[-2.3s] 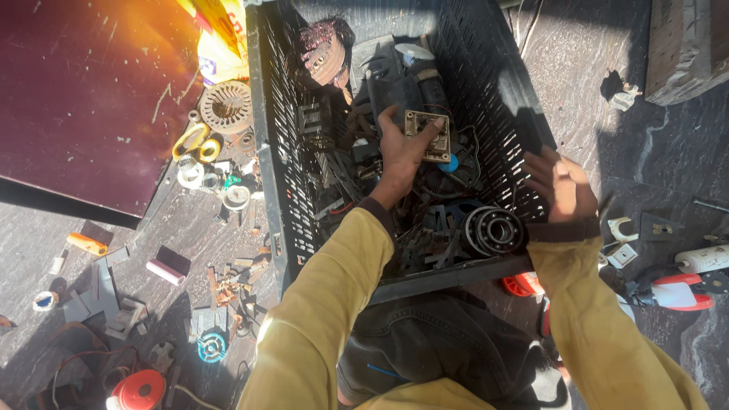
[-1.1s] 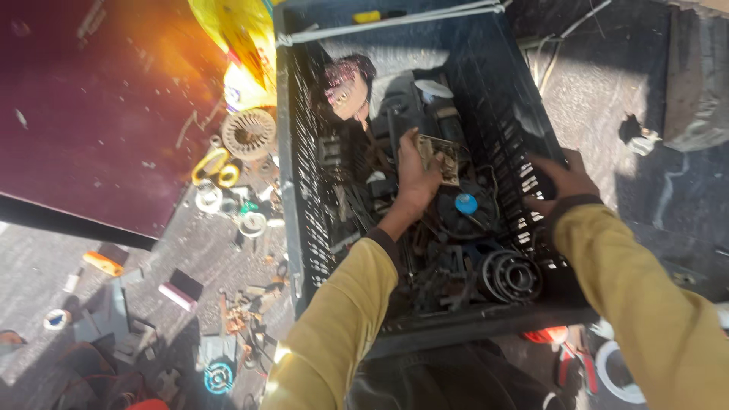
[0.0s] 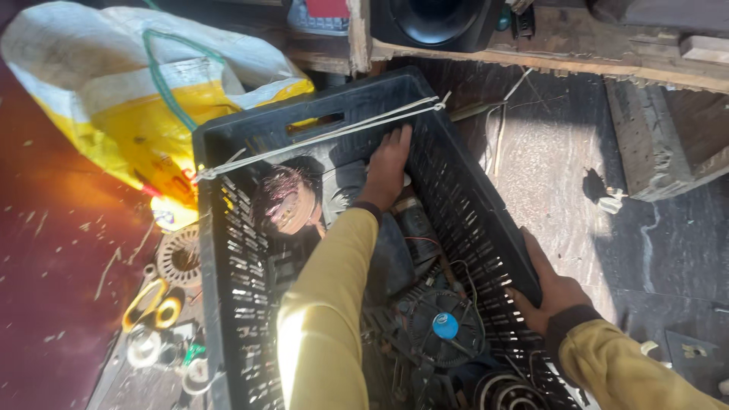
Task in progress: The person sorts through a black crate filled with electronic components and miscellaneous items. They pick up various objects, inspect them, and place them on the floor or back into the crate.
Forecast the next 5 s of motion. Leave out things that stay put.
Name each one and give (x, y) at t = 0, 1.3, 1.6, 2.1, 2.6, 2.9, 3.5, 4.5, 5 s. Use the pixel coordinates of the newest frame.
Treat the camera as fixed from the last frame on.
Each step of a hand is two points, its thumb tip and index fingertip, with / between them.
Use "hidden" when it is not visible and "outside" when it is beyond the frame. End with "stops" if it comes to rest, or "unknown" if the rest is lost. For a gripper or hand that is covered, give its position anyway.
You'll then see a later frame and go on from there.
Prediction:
black plastic crate: (370, 273) (370, 270) (382, 276) (369, 285) (325, 280) (323, 278) (306, 260) (325, 268) (325, 268)
left hand: (399, 171)/(406, 129) (389, 171)/(350, 145) (459, 174)/(403, 151) (531, 235)/(468, 172) (518, 242)/(469, 189) (520, 262)/(464, 203) (498, 253)/(454, 195) outside outside
right hand: (507, 291)/(530, 228) (508, 292)/(529, 229) (510, 294)/(530, 229) (510, 291)/(569, 226) (512, 318)/(575, 253) (582, 332)/(652, 284) outside outside outside

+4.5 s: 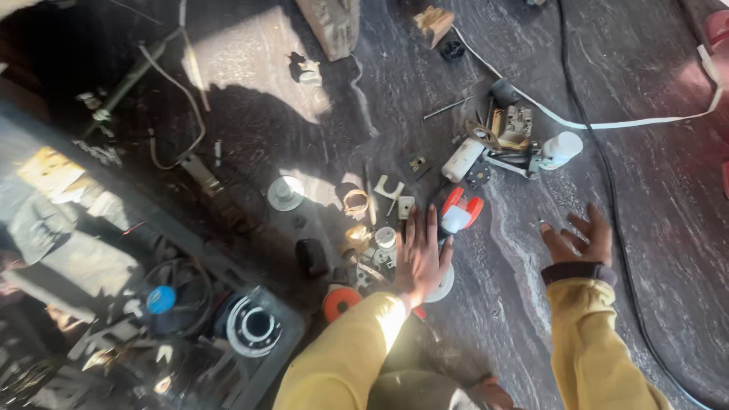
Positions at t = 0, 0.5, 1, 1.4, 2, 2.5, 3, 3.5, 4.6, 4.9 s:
black plastic crate: (97, 285) (97, 285) (97, 285) (97, 285) (97, 285) (97, 285) (97, 285) (97, 285) (171, 249) (175, 237)
bulky tan socket block: (515, 125) (515, 125) (512, 118) (509, 141) (529, 169) (519, 207) (499, 250) (425, 214) (32, 272) (31, 268)
left hand: (450, 240)/(429, 206) (450, 227)/(431, 194) (454, 223)/(433, 191) (454, 222)/(433, 190) (449, 222)/(430, 189) (450, 218)/(430, 189) (484, 242)/(483, 210) (464, 223)/(409, 184) (110, 231)/(68, 239) (114, 231)/(63, 242)
right hand: (544, 230)/(593, 208) (550, 167)/(566, 155) (500, 132)/(519, 119) (496, 155)/(535, 141) (545, 167)/(546, 187) (550, 202)/(539, 212) (515, 231)/(528, 227) (483, 201)/(477, 178) (231, 259)/(178, 206) (254, 240)/(205, 184)

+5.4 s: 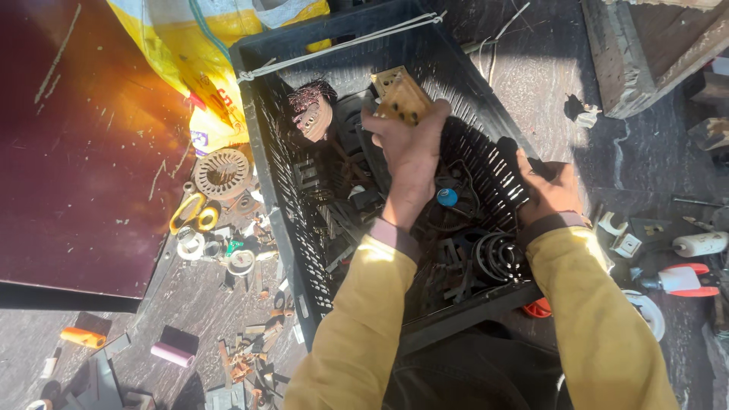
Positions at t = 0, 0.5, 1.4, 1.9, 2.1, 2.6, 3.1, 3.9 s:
black plastic crate: (387, 177) (396, 184) (389, 188) (375, 204) (367, 206) (358, 202) (362, 201) (365, 200)
bulky tan socket block: (404, 100) (419, 118) (412, 129) (415, 110) (409, 76) (402, 64) (395, 80) (398, 74)
left hand: (447, 107)/(373, 111) (430, 113)/(394, 137) (394, 136)/(364, 128) (402, 122)/(366, 109) (407, 103)/(368, 79) (389, 75)/(372, 49) (394, 100)/(365, 93) (404, 100)/(375, 62)
right hand: (533, 200)/(517, 153) (540, 201)/(525, 153) (507, 169)/(515, 130) (500, 167)/(507, 114) (496, 174)/(502, 125) stops

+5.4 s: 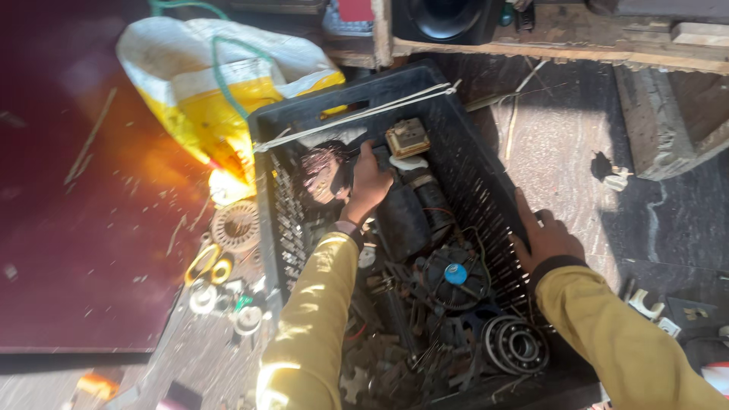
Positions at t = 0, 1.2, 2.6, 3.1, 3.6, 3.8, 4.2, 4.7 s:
black plastic crate: (399, 245) (422, 228) (412, 234) stops
yellow-handled scissors: (204, 271) (204, 271) (204, 271) (204, 271) (204, 271) (204, 271) (214, 284) (215, 308)
white tape roll: (203, 298) (203, 298) (203, 298) (203, 298) (203, 298) (203, 298) (226, 294) (229, 310)
left hand: (389, 167)/(375, 136) (322, 261)/(308, 224) (243, 338)/(219, 311) (229, 349)/(178, 308) (217, 352)/(163, 317) (221, 354)/(183, 319) (231, 349)/(218, 323) (251, 353)/(230, 348)
right hand: (513, 240)/(520, 190) (535, 211)/(546, 169) unknown

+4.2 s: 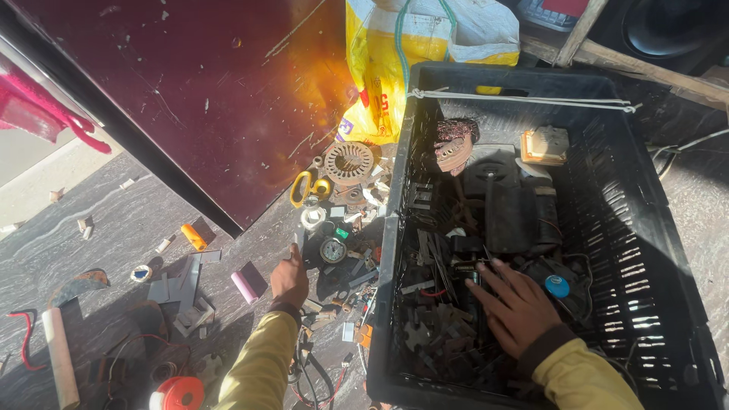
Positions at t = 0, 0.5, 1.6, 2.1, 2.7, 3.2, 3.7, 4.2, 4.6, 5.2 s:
yellow-handled scissors: (305, 205) (300, 225) (267, 214) (460, 140) (512, 191) (503, 189) (502, 180) stops
white tape roll: (313, 218) (311, 231) (250, 273) (258, 267) stops
left hand: (294, 267)/(293, 240) (310, 278)/(296, 265) (281, 249)/(262, 239) (435, 235)/(415, 198) (524, 230)/(497, 197) (523, 255)/(500, 201) (523, 252)/(520, 206) (407, 239)/(392, 177) (412, 204)/(376, 182) (379, 222)/(365, 216)
right hand: (491, 314)/(472, 279) (499, 299)/(489, 263) (503, 294)/(500, 263) (509, 290)/(511, 260) (521, 283)/(528, 260) (522, 283)/(528, 256) (517, 285)/(518, 253) (519, 279)/(521, 250) (389, 251)/(408, 209) (392, 248)/(380, 215)

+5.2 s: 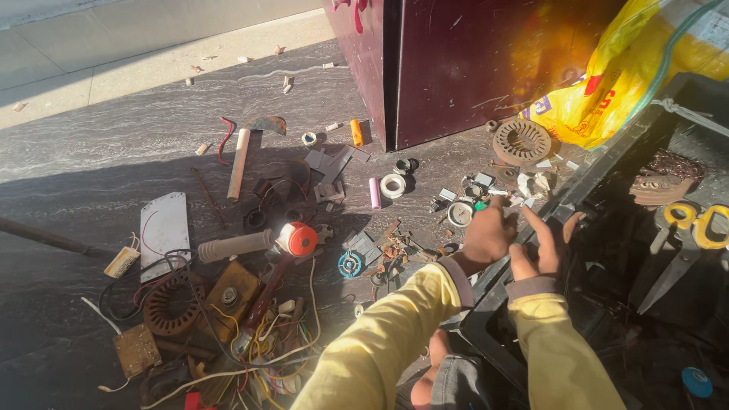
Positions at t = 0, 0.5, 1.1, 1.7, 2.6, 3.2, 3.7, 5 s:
round orange and white plastic part: (298, 239) (298, 239) (298, 239) (298, 239) (318, 221) (347, 203) stops
left hand: (514, 216)/(502, 204) (398, 212)/(389, 196) (383, 266)/(370, 228) (344, 249)/(341, 219) (323, 265)/(300, 231) (304, 265)/(290, 260) (288, 291)/(255, 261) (373, 345)/(354, 304)
right hand: (517, 245)/(527, 210) (508, 250)/(486, 227) (494, 247)/(493, 254) (502, 245)/(502, 254) (504, 247)/(501, 255) (501, 247)/(499, 255) (507, 249)/(502, 254) (490, 265)/(479, 260)

